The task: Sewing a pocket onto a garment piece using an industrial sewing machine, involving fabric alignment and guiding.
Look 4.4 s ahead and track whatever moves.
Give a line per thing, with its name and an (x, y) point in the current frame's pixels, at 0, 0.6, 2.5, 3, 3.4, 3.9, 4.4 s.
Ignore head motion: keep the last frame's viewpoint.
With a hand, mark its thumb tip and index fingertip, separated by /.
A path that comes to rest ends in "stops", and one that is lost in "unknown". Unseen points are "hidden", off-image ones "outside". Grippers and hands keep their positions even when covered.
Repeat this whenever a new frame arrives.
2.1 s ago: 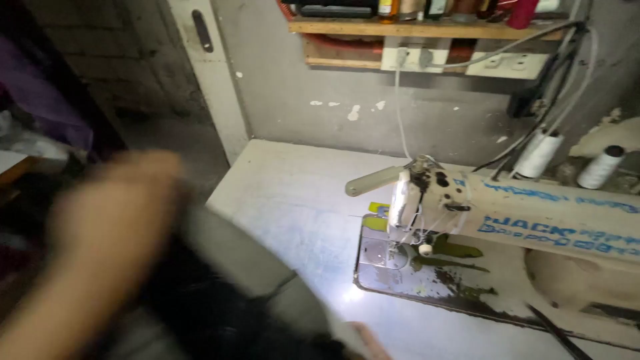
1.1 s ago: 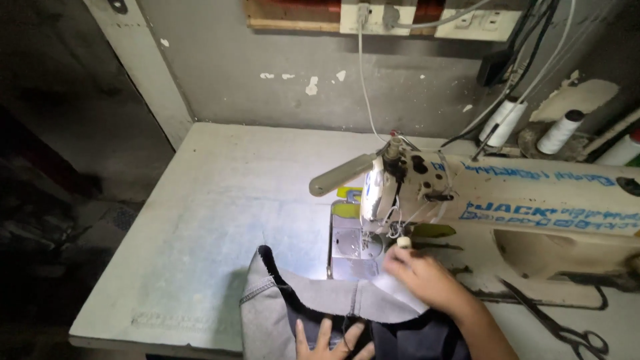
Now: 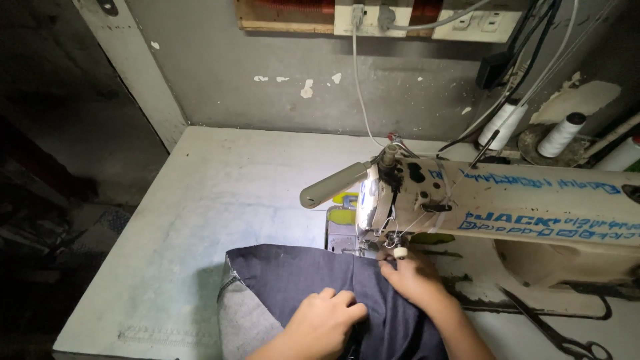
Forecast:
dark blue and gray denim garment: (335, 300) (327, 293) (339, 297) (331, 323) (340, 315) (348, 308) (350, 303)
left hand: (350, 326)/(355, 317) (361, 297)/(362, 276) (304, 355)/(309, 343) (213, 347)/(246, 334) (342, 340)/(331, 330) outside outside

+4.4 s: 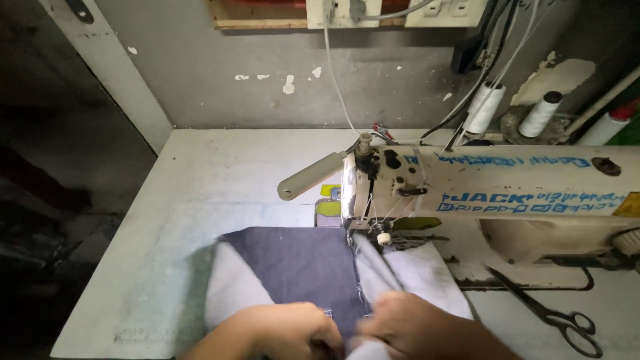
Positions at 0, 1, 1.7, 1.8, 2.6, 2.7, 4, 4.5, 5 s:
black metal scissors: (545, 313) (545, 313) (545, 313) (545, 313) (424, 299) (412, 294) (517, 300) stops
left hand: (319, 355)/outside (319, 345)/(322, 347) (313, 256)/(315, 263) (342, 283)/(341, 278) (336, 282)/(331, 290) (336, 282)/(331, 288) (352, 336)/(358, 287) (331, 293)/(351, 274) (333, 314)/(355, 302)
right hand: (360, 359)/(384, 346) outside/(364, 332) (362, 341)/(348, 324) (380, 316)/(370, 305) (385, 292)/(389, 299) (362, 294)/(383, 295) (428, 277)/(419, 263) unknown

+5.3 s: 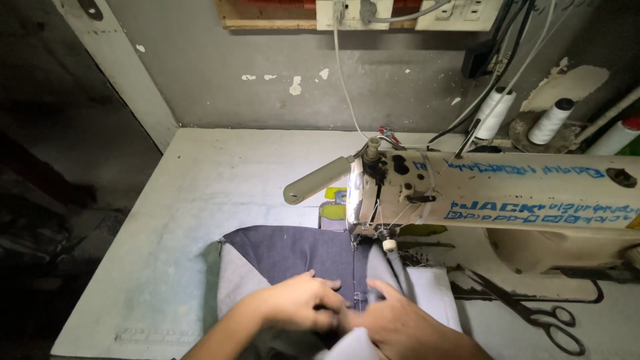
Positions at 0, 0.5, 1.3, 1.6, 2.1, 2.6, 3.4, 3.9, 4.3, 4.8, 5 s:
dark blue and gray denim garment: (335, 285) (340, 280) (338, 272) (337, 273) (334, 269) (336, 269) (344, 283) (345, 281) (346, 272) (340, 275) (341, 274)
left hand: (332, 316)/(352, 309) (344, 320)/(354, 314) (341, 279)/(355, 265) (338, 272)/(348, 268) (334, 258)/(344, 253) (332, 256)/(351, 249) outside outside (327, 339)/(302, 339) (307, 278)/(309, 280) (319, 281)/(313, 284)
right hand: (360, 338)/(361, 342) (369, 343)/(357, 313) (368, 297)/(362, 290) (366, 287)/(359, 277) (364, 273)/(358, 260) (364, 268)/(365, 260) outside/(373, 333) outside (364, 339)/(378, 346) (351, 349)/(345, 323) (350, 348)/(345, 323)

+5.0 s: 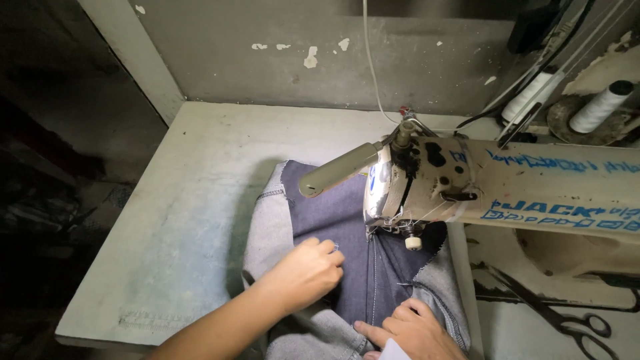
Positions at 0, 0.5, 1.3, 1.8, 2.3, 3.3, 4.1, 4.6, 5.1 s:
dark blue and gray denim garment: (355, 270) (354, 269) (353, 269) (349, 267) (352, 266) (343, 256) (343, 257) (352, 270) (353, 279)
black metal scissors: (556, 320) (556, 319) (553, 316) (555, 312) (453, 302) (395, 280) (395, 280) (432, 340) hidden
left hand: (331, 277)/(325, 280) (329, 274)/(326, 278) (322, 276)/(320, 278) (329, 248)/(323, 249) (334, 274)/(330, 279) (325, 264)/(323, 267) (327, 268)/(326, 271) (302, 353)/(293, 330) (311, 293)/(302, 291)
right hand: (363, 350)/(358, 323) (506, 312)/(496, 296) (527, 302)/(532, 285) (523, 291)/(539, 288) (410, 297)/(407, 284) (342, 279)/(370, 281) (339, 280)/(366, 282) outside (458, 303)/(453, 299)

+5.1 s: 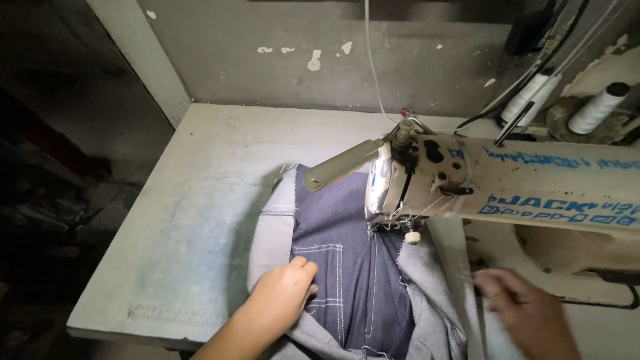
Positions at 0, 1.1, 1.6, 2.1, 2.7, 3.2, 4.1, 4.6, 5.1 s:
dark blue and gray denim garment: (355, 275) (360, 258) (356, 251) (353, 244) (356, 273) (359, 265) (350, 267) (350, 267) (356, 272)
left hand: (314, 288)/(306, 285) (335, 256)/(358, 253) (334, 235)/(358, 234) (336, 215)/(357, 215) (338, 352)/(333, 354) (346, 307)/(337, 303) (357, 280)/(367, 258) (348, 276)/(363, 253) (346, 350)/(331, 337)
right hand: (457, 297)/(451, 294) (380, 306)/(369, 295) (400, 280)/(372, 274) (376, 273)/(369, 247) (390, 347)/(379, 348) (382, 308)/(397, 309) (387, 271)/(376, 252) (376, 263)/(373, 245) (373, 357)/(355, 332)

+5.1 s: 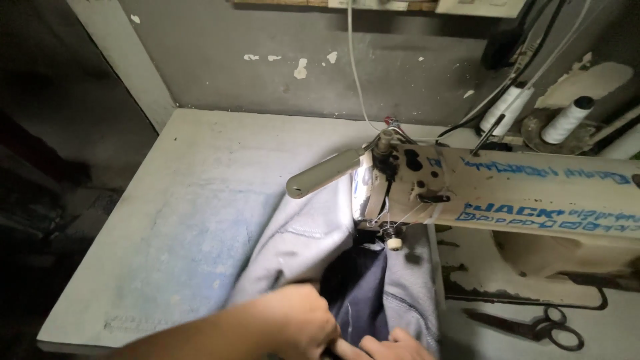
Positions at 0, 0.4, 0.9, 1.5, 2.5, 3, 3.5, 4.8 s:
dark blue and gray denim garment: (340, 275) (339, 255) (339, 266) (341, 266) (339, 285) (329, 278) (330, 266) (342, 267)
left hand: (329, 354)/(314, 341) (340, 317)/(322, 304) (354, 294)/(338, 281) (326, 264)/(321, 255) outside/(278, 334) (289, 345)/(286, 324) (320, 347)/(306, 324) (353, 296)/(341, 252)
right hand: (356, 359)/(338, 335) (341, 315)/(337, 318) (369, 340)/(361, 325) (450, 280)/(458, 252) outside/(328, 348) outside (365, 335)/(383, 335) (367, 263)/(362, 239)

